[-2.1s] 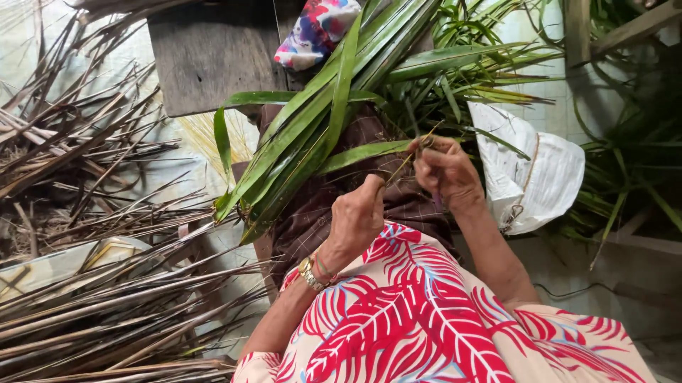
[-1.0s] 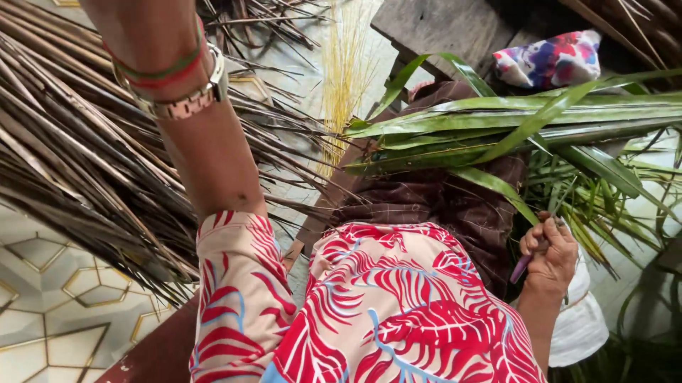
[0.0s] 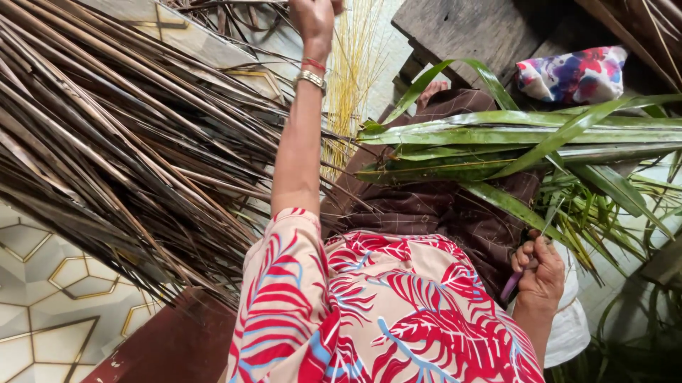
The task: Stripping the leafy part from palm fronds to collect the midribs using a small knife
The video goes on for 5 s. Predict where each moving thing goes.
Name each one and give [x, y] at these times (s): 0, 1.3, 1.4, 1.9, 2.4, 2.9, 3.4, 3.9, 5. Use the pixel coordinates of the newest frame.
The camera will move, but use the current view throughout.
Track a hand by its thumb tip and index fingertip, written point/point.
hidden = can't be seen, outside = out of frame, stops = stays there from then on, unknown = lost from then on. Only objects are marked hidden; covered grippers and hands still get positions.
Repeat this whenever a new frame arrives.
small knife with purple handle: [530, 255] [544, 273] [542, 277] [534, 270] [524, 266] [519, 261] [505, 242] [491, 229] [493, 226]
green palm leaflet: hidden hidden hidden hidden [516, 170] [523, 170] [534, 173] [541, 173] [560, 167]
left hand: outside [376, 63]/[376, 55] [402, 66]/[405, 53] [414, 178]/[414, 166] [401, 176]/[405, 168] [423, 184]/[429, 176] [449, 182]/[446, 176] [456, 179]/[456, 175] [481, 177]/[483, 169]
right hand: [544, 238]/[535, 233] [574, 256]/[566, 251] [567, 257]/[559, 249] [548, 255]/[541, 249] [537, 253]/[531, 247] [527, 251]/[523, 246] [502, 247]/[504, 241] [488, 238]/[489, 233] [490, 231]/[492, 226]

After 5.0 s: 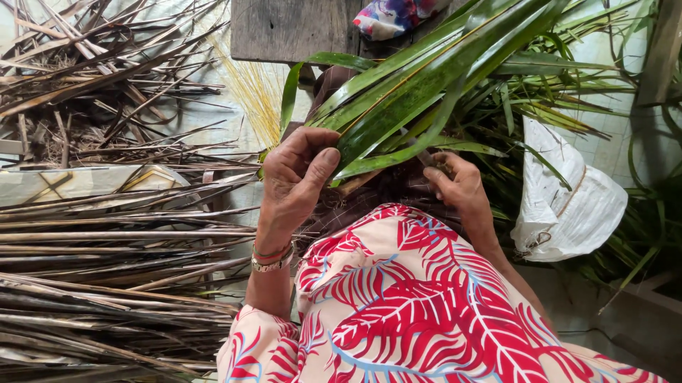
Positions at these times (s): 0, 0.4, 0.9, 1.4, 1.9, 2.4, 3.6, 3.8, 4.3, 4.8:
small knife with purple handle: [429, 163] [425, 181] [492, 156] [577, 166] [537, 166] [514, 190] [507, 196] [506, 195] [505, 168] [519, 151]
green palm leaflet: [432, 83] [436, 86] [418, 65] [429, 51] [541, 78] [514, 111] [504, 117] [505, 116] [513, 118] [504, 133]
dry brown palm leaflet: [360, 182] [475, 98] [522, 115] [606, 138] [558, 146] hidden hidden hidden hidden hidden
left hand: [335, 156]/[338, 145] [344, 157]/[347, 147] [348, 135]/[351, 126] [377, 120]/[381, 108] [485, 123]/[482, 119] [475, 146]/[471, 143] [456, 153]/[456, 149] [455, 155]/[454, 151] [469, 165]/[463, 162] [453, 181]/[447, 179]
right hand: [429, 170]/[429, 163] [414, 143]/[419, 156] [477, 139]/[479, 145] [566, 145]/[568, 148] [530, 181]/[538, 169] [504, 182]/[509, 159] [492, 183]/[496, 168] [491, 182]/[493, 165] [497, 162]/[504, 150] [519, 139]/[526, 132]

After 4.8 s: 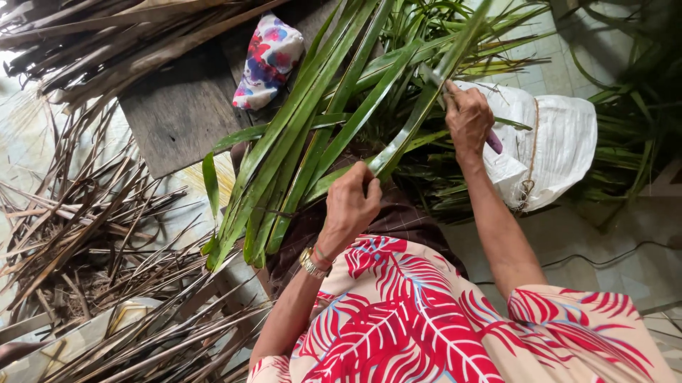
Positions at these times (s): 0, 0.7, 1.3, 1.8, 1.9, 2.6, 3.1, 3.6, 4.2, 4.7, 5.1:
small knife with purple handle: [455, 104] [477, 85] [504, 70] [556, 88] [557, 91] [465, 118] [434, 121] [461, 106] [417, 149] [359, 186] [374, 181]
green palm leaflet: [432, 96] [416, 120] [401, 133] [378, 136] [380, 133] [420, 116] [422, 146] [428, 127] [406, 175] hidden hidden
thin yellow palm midrib: hidden hidden hidden [332, 90] [336, 87] [453, 43] [437, 69] [314, 55] [373, 83] [356, 123] [349, 139]
left hand: [376, 184]/[371, 185] [323, 221]/[325, 222] [279, 247]/[275, 246] [187, 226]/[182, 218] [194, 214]/[191, 200] [394, 122]/[395, 119] [403, 119]/[404, 118] [325, 109]/[320, 99] [352, 157]/[354, 153] [335, 176]/[340, 178] [332, 199]/[335, 188]
right hand: [449, 94]/[452, 83] [465, 76]/[469, 64] [496, 55]/[498, 46] [548, 66]/[546, 71] [553, 70]/[548, 73] [459, 99]/[444, 99] [417, 113]/[407, 123] [446, 106]/[452, 103] [413, 155]/[409, 140] [356, 196]/[344, 171] [362, 173]/[361, 168]

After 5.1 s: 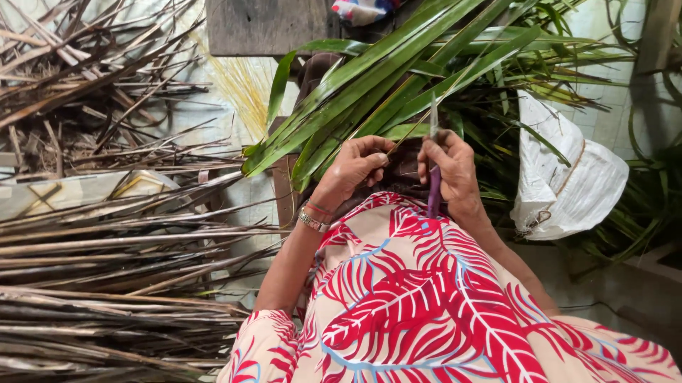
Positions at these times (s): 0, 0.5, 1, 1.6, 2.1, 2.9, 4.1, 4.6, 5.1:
small knife with purple handle: [434, 157] [400, 156] [395, 159] [415, 140] [422, 125] [463, 98] [450, 113] [463, 94] [487, 83]
thin yellow palm midrib: [432, 106] [419, 111] [410, 113] [420, 91] [428, 86] [430, 121] [427, 130] [425, 129] [421, 129]
left hand: [385, 158]/[390, 149] [380, 153]/[381, 152] [379, 146]/[381, 150] [387, 144]/[389, 148] [385, 151]/[390, 157] [362, 191]/[365, 201] [384, 175]/[384, 184] [365, 191]/[364, 200] [339, 198]/[340, 208]
right hand: [426, 145]/[426, 140] [407, 164]/[398, 157] [396, 165]/[392, 142] [411, 133]/[409, 115] [424, 117]/[420, 100] [468, 85]/[459, 75] [450, 112]/[442, 103] [469, 83]/[459, 78] [502, 60]/[492, 56]

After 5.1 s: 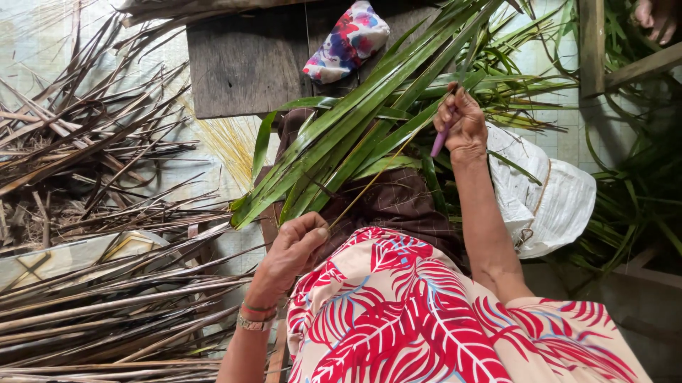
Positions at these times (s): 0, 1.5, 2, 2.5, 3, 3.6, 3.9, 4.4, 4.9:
small knife with purple handle: [451, 109] [406, 131] [432, 118] [450, 103] [469, 96] [516, 112] [515, 128] [463, 170] [414, 174]
thin yellow palm midrib: [394, 157] [388, 127] [394, 145] [386, 161] [369, 168] [324, 167] [352, 138] [429, 139] [428, 148]
left hand: [324, 231]/[326, 240] [363, 167]/[363, 166] [353, 195]/[352, 193] [316, 238]/[316, 238] [265, 262]/[267, 261] [157, 239]/[156, 235] [260, 190]/[262, 183] [397, 167]/[401, 168] [409, 170]/[412, 178]
right hand: [460, 88]/[451, 85] [403, 121]/[393, 113] [435, 101]/[426, 96] [458, 89]/[447, 84] [480, 77]/[470, 73] [531, 79]/[526, 81] [503, 114]/[520, 113] [467, 184]/[464, 167] [412, 184]/[411, 159]

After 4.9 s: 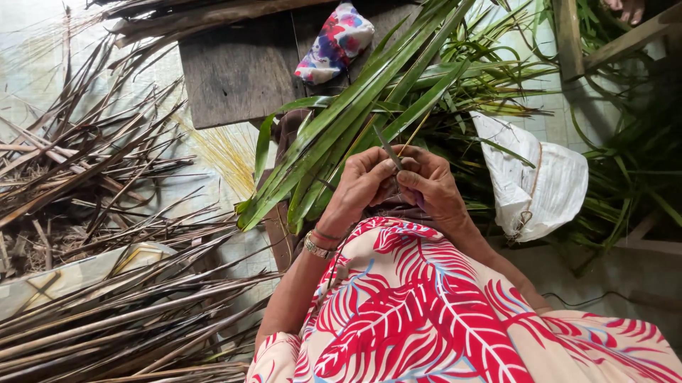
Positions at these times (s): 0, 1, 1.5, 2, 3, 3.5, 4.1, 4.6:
small knife with purple handle: [399, 165] [472, 120] [410, 159] [461, 130] [420, 149] [407, 161] [429, 144] [441, 146]
thin yellow palm midrib: [410, 138] [419, 148] [391, 166] [406, 151] [391, 167] [382, 175] [385, 170] [386, 167]
left hand: [393, 161]/[397, 168] [367, 193]/[371, 196] [379, 185]/[381, 182] [363, 191]/[363, 192] [361, 199]/[364, 200] [353, 207]/[358, 209] [338, 214]/[341, 214] [338, 209]/[339, 207]
right hand: [397, 175]/[395, 150] [477, 107]/[467, 98] [406, 159]/[401, 147] [462, 112]/[453, 104] [419, 143]/[410, 137] [404, 160]/[399, 150] [429, 139]/[420, 133] [435, 134]/[427, 127]

